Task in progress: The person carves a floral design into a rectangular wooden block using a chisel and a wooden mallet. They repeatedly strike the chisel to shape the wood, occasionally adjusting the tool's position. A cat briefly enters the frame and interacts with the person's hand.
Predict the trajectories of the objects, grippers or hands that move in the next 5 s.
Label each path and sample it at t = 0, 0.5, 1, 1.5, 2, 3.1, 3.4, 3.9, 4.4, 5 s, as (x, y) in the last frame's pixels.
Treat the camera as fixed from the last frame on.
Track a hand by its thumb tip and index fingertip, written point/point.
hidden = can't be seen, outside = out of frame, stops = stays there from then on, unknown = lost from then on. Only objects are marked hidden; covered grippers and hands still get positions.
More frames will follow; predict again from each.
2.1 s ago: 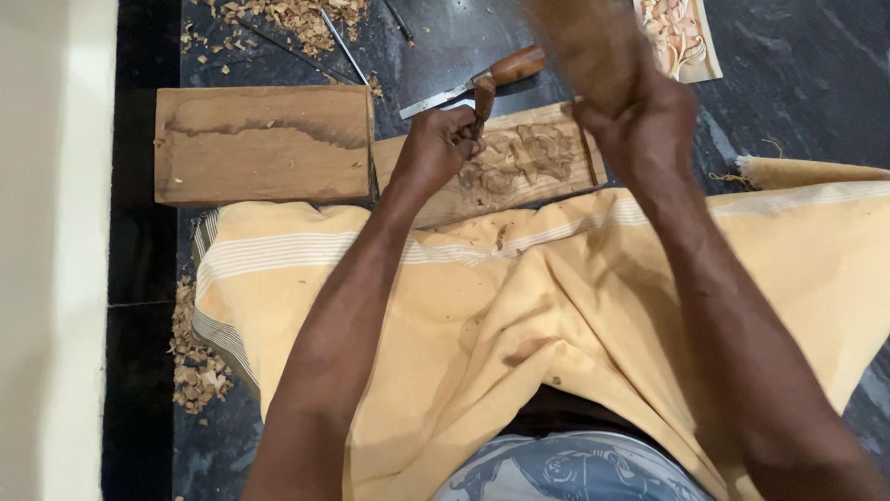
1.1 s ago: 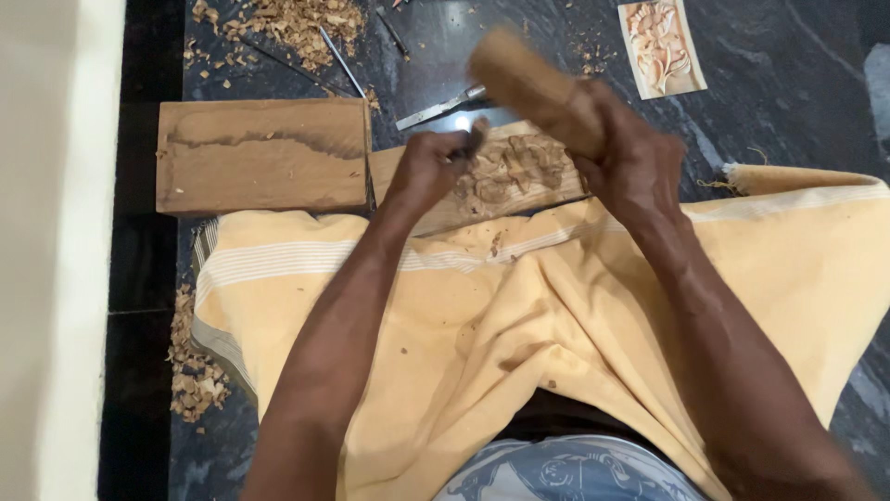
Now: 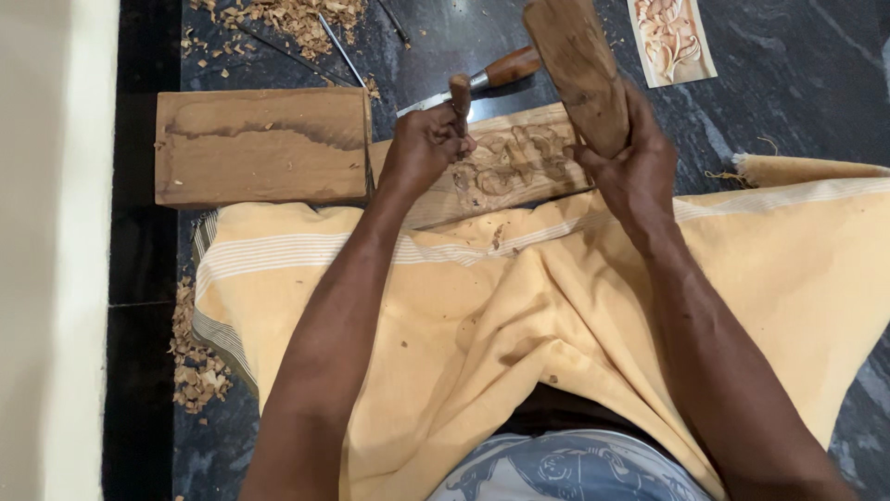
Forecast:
wooden block mallet: (580, 77) (583, 73) (579, 74) (529, 68) (558, 48) (576, 75) (561, 68) (542, 76) (549, 71) (492, 103)
slim carving chisel with worn wooden handle: (460, 111) (449, 108) (450, 108) (468, 117) (469, 121) (439, 113) (458, 123) (410, 105) (439, 119) (457, 133)
left hand: (458, 134)/(464, 138) (458, 136)/(462, 129) (457, 135)/(463, 126) (467, 143)/(467, 143) (468, 146)/(469, 143) (456, 138)/(457, 133) (459, 148)/(462, 139) (430, 127)/(431, 118) (455, 143)/(454, 134) (457, 153)/(461, 147)
right hand: (569, 151)/(615, 77) (566, 143)/(618, 63) (565, 146)/(616, 67) (553, 120)/(565, 64) (558, 91)/(597, 16) (569, 144)/(619, 69) (555, 135)/(610, 53) (551, 139)/(594, 60) (552, 140)/(604, 49) (545, 146)/(541, 76)

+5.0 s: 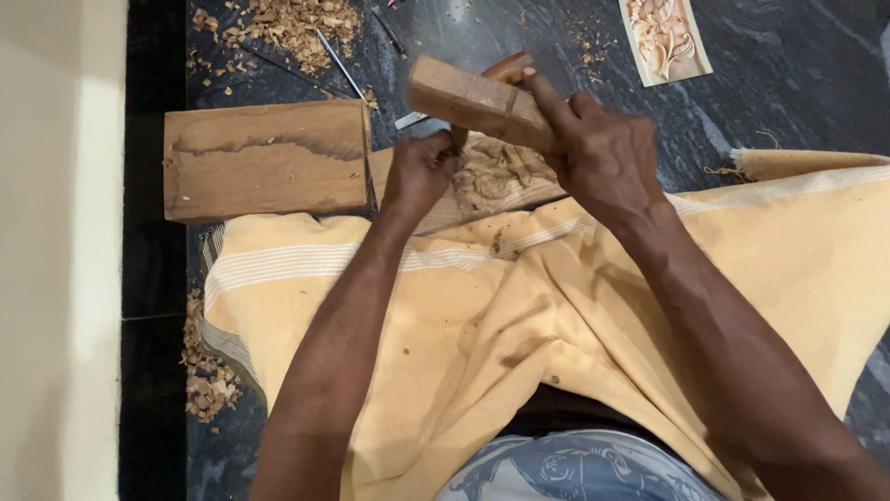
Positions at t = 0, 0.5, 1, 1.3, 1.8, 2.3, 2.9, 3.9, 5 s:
wooden block mallet: (489, 109) (579, 65) (573, 77) (572, 78) (574, 80) (573, 81) (558, 69) (570, 68) (538, 79)
slim carving chisel with worn wooden handle: (458, 139) (429, 112) (458, 116) (466, 116) (472, 116) (476, 118) (487, 122) (458, 117) (478, 127)
left hand: (458, 159)/(461, 153) (447, 137)/(449, 120) (467, 147)/(472, 135) (470, 147)/(476, 136) (476, 145)/(481, 136) (476, 145)/(482, 141) (475, 146)/(487, 145) (469, 144)/(473, 134) (476, 154)/(484, 150)
right hand: (544, 148)/(536, 80) (566, 139)/(623, 50) (566, 149)/(617, 61) (567, 150)/(617, 62) (570, 153)/(620, 65) (568, 150)/(622, 62) (574, 134)/(606, 46) (573, 137)/(618, 49) (558, 139)/(590, 47)

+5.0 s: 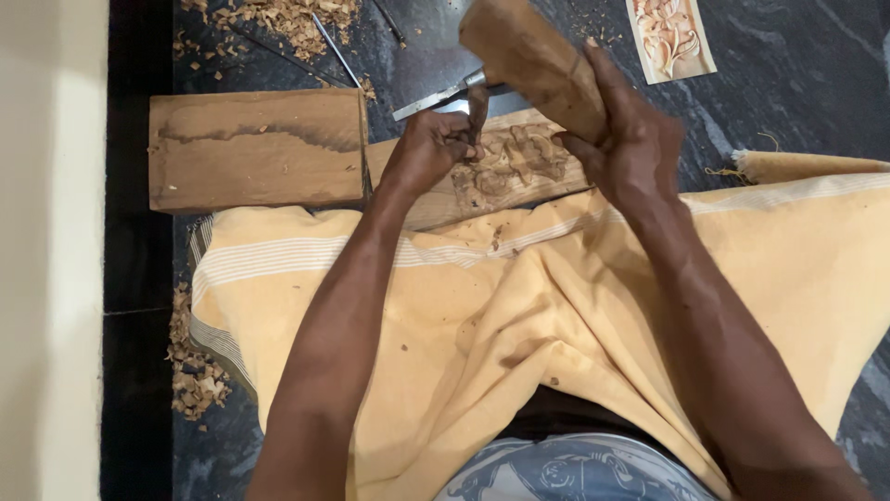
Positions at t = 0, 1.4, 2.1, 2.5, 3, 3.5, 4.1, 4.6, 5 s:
wooden block mallet: (540, 72) (566, 60) (590, 81) (558, 120) (550, 122) (657, 93) (694, 89) (678, 105) (597, 169)
slim carving chisel with worn wooden handle: (476, 120) (444, 112) (357, 68) (352, 48) (432, 106) (501, 173) (496, 171) (492, 173) (488, 173)
left hand: (473, 147)/(481, 144) (457, 138)/(461, 129) (394, 97)/(385, 71) (374, 62)/(374, 30) (447, 99)/(439, 71) (563, 167)/(574, 132) (561, 151)/(555, 116) (560, 151)/(558, 147) (558, 177)/(560, 165)
right hand: (557, 135)/(593, 42) (563, 133)/(622, 38) (593, 160)/(628, 82) (560, 179)/(589, 132) (553, 183)/(588, 132) (621, 146)/(634, 143) (639, 163)/(678, 145) (618, 181)/(673, 126) (575, 234)/(610, 174)

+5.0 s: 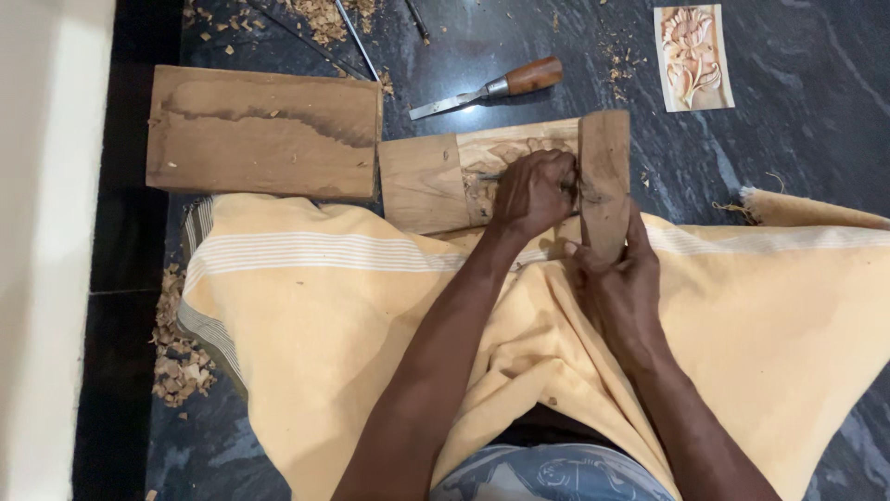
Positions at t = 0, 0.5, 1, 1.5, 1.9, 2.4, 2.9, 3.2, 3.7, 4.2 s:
wooden block mallet: (604, 188) (611, 183) (618, 169) (652, 167) (592, 173) (628, 167) (598, 173) (600, 171) (653, 158) (599, 174)
slim carving chisel with worn wooden handle: (492, 177) (485, 171) (481, 169) (498, 174) (481, 175) (510, 175) (484, 178) (484, 173) (496, 183) (483, 178)
left hand: (561, 189)/(565, 177) (560, 177)/(558, 167) (555, 168)/(559, 152) (581, 177)/(572, 168) (563, 176)/(553, 161) (583, 162)/(588, 159) (560, 167)/(565, 157) (554, 162)/(548, 149) (571, 170)/(563, 163) (557, 170)/(549, 157)
right hand: (575, 250)/(615, 194) (582, 234)/(608, 191) (585, 236)/(641, 184) (606, 219)/(645, 172) (575, 237)/(625, 175) (592, 222)/(623, 174) (582, 238)/(634, 171) (582, 233)/(630, 168) (612, 218)/(666, 159) (582, 243)/(634, 178)

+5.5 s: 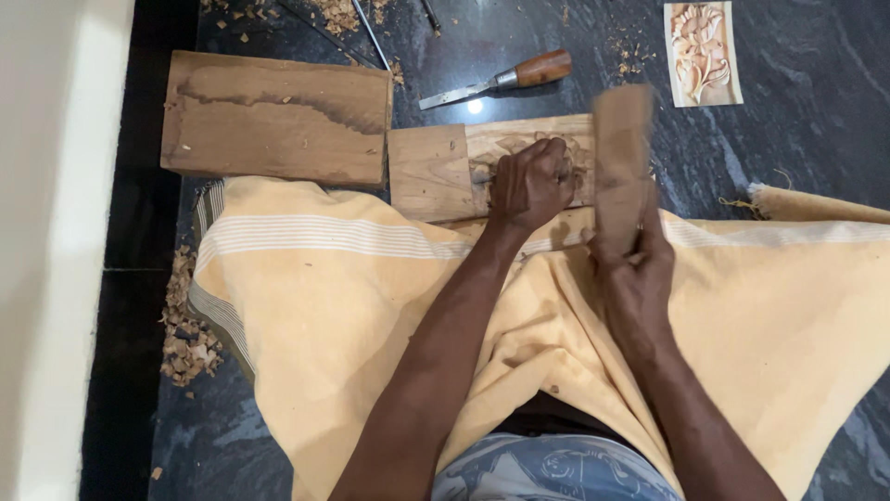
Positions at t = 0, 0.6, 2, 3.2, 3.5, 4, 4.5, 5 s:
wooden block mallet: (622, 173) (622, 172) (615, 152) (587, 155) (585, 154) (607, 95) (594, 87) (555, 100)
slim carving chisel with worn wooden handle: (488, 175) (488, 175) (393, 60) (435, 121) (445, 128) (466, 133) (451, 122) (468, 132)
left hand: (565, 172)/(556, 163) (568, 175)/(554, 164) (401, 14)/(411, 18) (458, 142)/(456, 138) (466, 145)/(466, 139) (473, 150)/(475, 149) (473, 139)/(473, 141) (473, 145)/(478, 142)
right hand: (591, 232)/(630, 182) (601, 229)/(644, 164) (595, 192)/(606, 168) (569, 196)/(578, 179) (567, 194)/(576, 176) (573, 169)/(631, 126) (578, 166)/(638, 114) (557, 174)/(608, 108)

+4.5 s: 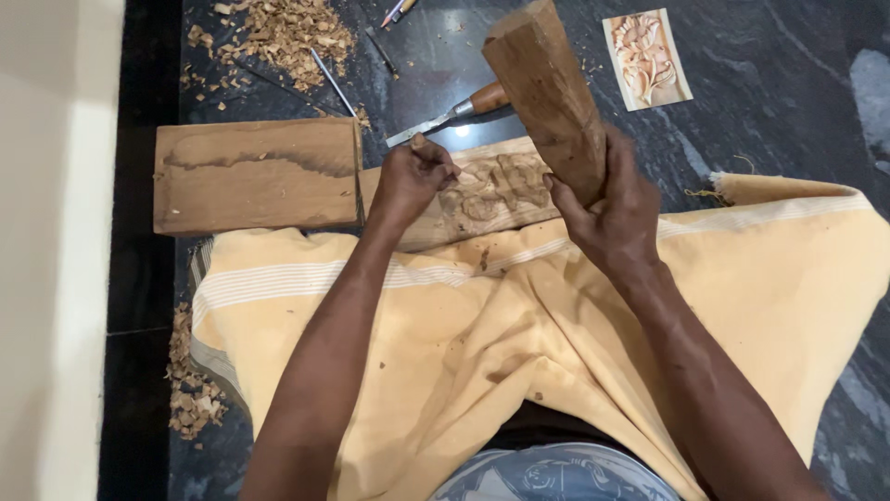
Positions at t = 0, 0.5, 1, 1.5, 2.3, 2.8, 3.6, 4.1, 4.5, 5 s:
wooden block mallet: (549, 104) (518, 120) (495, 149) (496, 148) (532, 120) (548, 118) (546, 125) (533, 159) (586, 122) (549, 139)
slim carving chisel with worn wooden handle: (428, 153) (446, 160) (455, 170) (454, 171) (459, 157) (465, 159) (487, 168) (480, 173) (450, 156) (472, 164)
left hand: (452, 166)/(452, 168) (453, 171)/(457, 168) (457, 173)/(459, 170) (461, 174)/(462, 171) (458, 171)/(462, 165) (464, 172)/(471, 163) (477, 177)/(491, 167) (471, 181)/(482, 171) (462, 163)/(460, 164) (473, 170)/(475, 159)
right hand: (548, 178)/(594, 123) (532, 189)/(568, 121) (532, 203)/(547, 139) (532, 204)/(546, 136) (547, 188)/(588, 114) (549, 188)/(609, 109) (554, 187)/(603, 116) (560, 215)/(591, 141) (573, 194)/(640, 121) (554, 207)/(616, 130)

